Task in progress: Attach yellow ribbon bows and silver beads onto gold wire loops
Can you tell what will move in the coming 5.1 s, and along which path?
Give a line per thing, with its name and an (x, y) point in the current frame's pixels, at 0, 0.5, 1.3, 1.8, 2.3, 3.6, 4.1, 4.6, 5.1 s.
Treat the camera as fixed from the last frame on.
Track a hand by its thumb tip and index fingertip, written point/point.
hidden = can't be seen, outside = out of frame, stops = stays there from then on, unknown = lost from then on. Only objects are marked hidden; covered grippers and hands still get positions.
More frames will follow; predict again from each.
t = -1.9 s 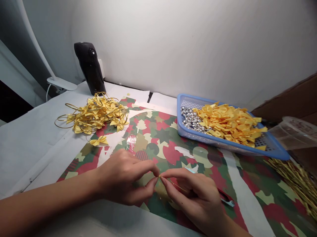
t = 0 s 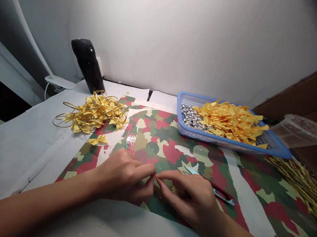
thin gold wire loop: (156, 176) (158, 174) (159, 173) (158, 173) (158, 174) (159, 171) (159, 173) (160, 173) (162, 172)
left hand: (149, 172)/(144, 183) (149, 169)/(148, 178) (152, 173)/(156, 174) (149, 171)/(153, 177) (148, 168)/(152, 176) (141, 162)/(143, 168) (145, 167)/(148, 176) (145, 170)/(146, 176) (143, 166)/(144, 178)
right hand: (162, 179)/(157, 182) (165, 177)/(160, 181) (165, 177)/(160, 180) (165, 178)/(160, 181) (165, 176)/(161, 180) (168, 177)/(162, 179) (167, 179)/(161, 181) (168, 178)/(163, 181) (169, 176)/(164, 180)

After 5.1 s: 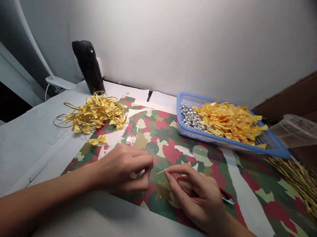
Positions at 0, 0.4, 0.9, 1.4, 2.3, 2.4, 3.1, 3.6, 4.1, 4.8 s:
thin gold wire loop: (161, 172) (160, 174) (162, 171) (160, 174) (160, 176) (160, 176) (160, 177) (160, 178) (160, 175) (158, 178)
left hand: (143, 166)/(144, 178) (147, 173)/(150, 181) (141, 168)/(143, 179) (148, 169)/(149, 180) (149, 172)/(151, 181) (149, 174)/(150, 183) (152, 176)/(151, 185) (149, 175)/(147, 187) (146, 173)/(146, 186) (151, 173)/(151, 186)
right hand: (169, 175)/(164, 179) (168, 178)/(162, 180) (170, 176)/(164, 179) (169, 179)/(163, 182) (167, 179)/(163, 184) (167, 179)/(163, 185) (166, 179)/(162, 186) (166, 179)/(162, 185) (168, 180)/(164, 186) (163, 184)/(159, 175)

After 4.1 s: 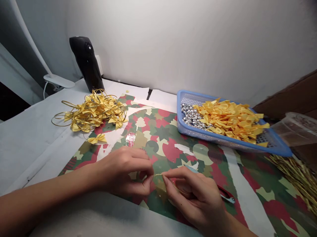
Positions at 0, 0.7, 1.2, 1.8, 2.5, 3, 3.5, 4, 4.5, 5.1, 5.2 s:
thin gold wire loop: (159, 174) (157, 177) (157, 179) (159, 183) (159, 186) (158, 188) (158, 192) (158, 191) (158, 187) (155, 188) (152, 191)
left hand: (145, 172)/(145, 185) (150, 172)/(150, 185) (150, 173)/(149, 185) (152, 175)/(148, 186) (154, 180)/(153, 187) (153, 181)/(153, 192) (148, 184)/(140, 202) (148, 182)/(138, 200) (147, 184)/(145, 191) (146, 185)/(139, 198) (140, 188)/(135, 194)
right hand: (168, 179)/(163, 185) (162, 183)/(158, 174) (156, 183)/(154, 176) (161, 183)/(160, 187) (162, 187)/(159, 191) (160, 187)/(158, 194) (159, 190)/(159, 198) (161, 190)/(159, 200) (161, 190)/(161, 201) (155, 192)/(159, 200) (153, 194)/(157, 202)

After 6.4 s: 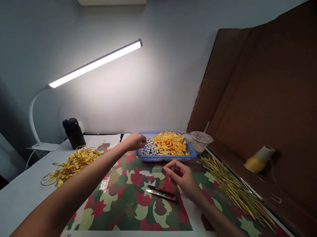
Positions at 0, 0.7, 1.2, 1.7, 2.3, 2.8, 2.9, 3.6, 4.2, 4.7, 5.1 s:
thin gold wire loop: (163, 169) (170, 184) hidden hidden hidden hidden hidden hidden hidden hidden hidden
yellow ribbon bow: hidden hidden (154, 177) (154, 157) (165, 139) hidden hidden hidden hidden hidden hidden
left hand: (149, 144)/(149, 141) (160, 135)/(159, 132) (151, 172)/(146, 170) (151, 157)/(148, 157) (168, 137)/(167, 135) (164, 136)/(163, 133) (166, 135)/(165, 132) (169, 134)/(168, 131) (162, 134)/(161, 132) (165, 140)/(165, 137) (166, 144)/(166, 147)
right hand: (163, 166)/(166, 172) (161, 169)/(165, 174) (167, 170)/(162, 171) (157, 183)/(154, 176) (158, 180)/(156, 177) (155, 183)/(154, 180) (154, 184)/(154, 182) (157, 179)/(157, 178) (160, 175)/(160, 175) (159, 175)/(159, 177) (176, 159)/(174, 160)

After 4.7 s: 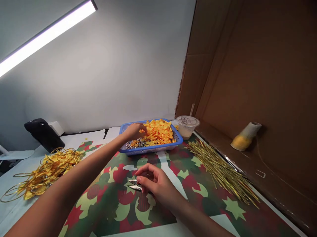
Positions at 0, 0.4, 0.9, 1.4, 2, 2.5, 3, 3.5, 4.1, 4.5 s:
yellow ribbon bow: hidden (147, 140) (131, 198) (133, 209) (138, 216) (137, 230) (137, 232) outside outside outside
left hand: (149, 132)/(149, 129) (145, 137)/(145, 141) (129, 196)/(130, 187) (132, 207)/(134, 201) (136, 217)/(137, 216) (136, 235)/(130, 229) (137, 234)/(130, 234) outside outside outside
right hand: (133, 176)/(136, 176) (151, 154)/(152, 155) (130, 192)/(136, 193) (131, 212)/(140, 209) (140, 223)/(147, 222) (140, 229)/(146, 233) (140, 229)/(146, 236) outside outside outside

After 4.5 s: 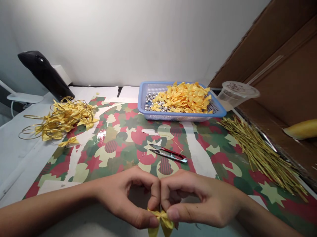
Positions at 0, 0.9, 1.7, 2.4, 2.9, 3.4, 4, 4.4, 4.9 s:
thin gold wire loop: (177, 145) (177, 145) (177, 145) (177, 145) (170, 152) (138, 163) (124, 173) (122, 178) (121, 177)
yellow ribbon bow: (160, 218) (161, 220) (157, 181) (156, 163) (126, 173) (125, 175) (126, 184) stops
left hand: (156, 228)/(144, 212) (153, 231)/(142, 217) (163, 192)/(155, 176) (155, 159)/(153, 166) (124, 169)/(123, 175) (123, 177)/(126, 175) (115, 183)/(118, 194) (115, 184)/(122, 196) (116, 183)/(123, 196)
right hand: (166, 218)/(183, 218) (170, 223)/(179, 220) (164, 178)/(168, 175) (178, 132)/(177, 136) (174, 149)/(174, 156) (149, 154)/(153, 164) (131, 165)/(137, 169) (131, 178)/(133, 183) (130, 179)/(131, 184)

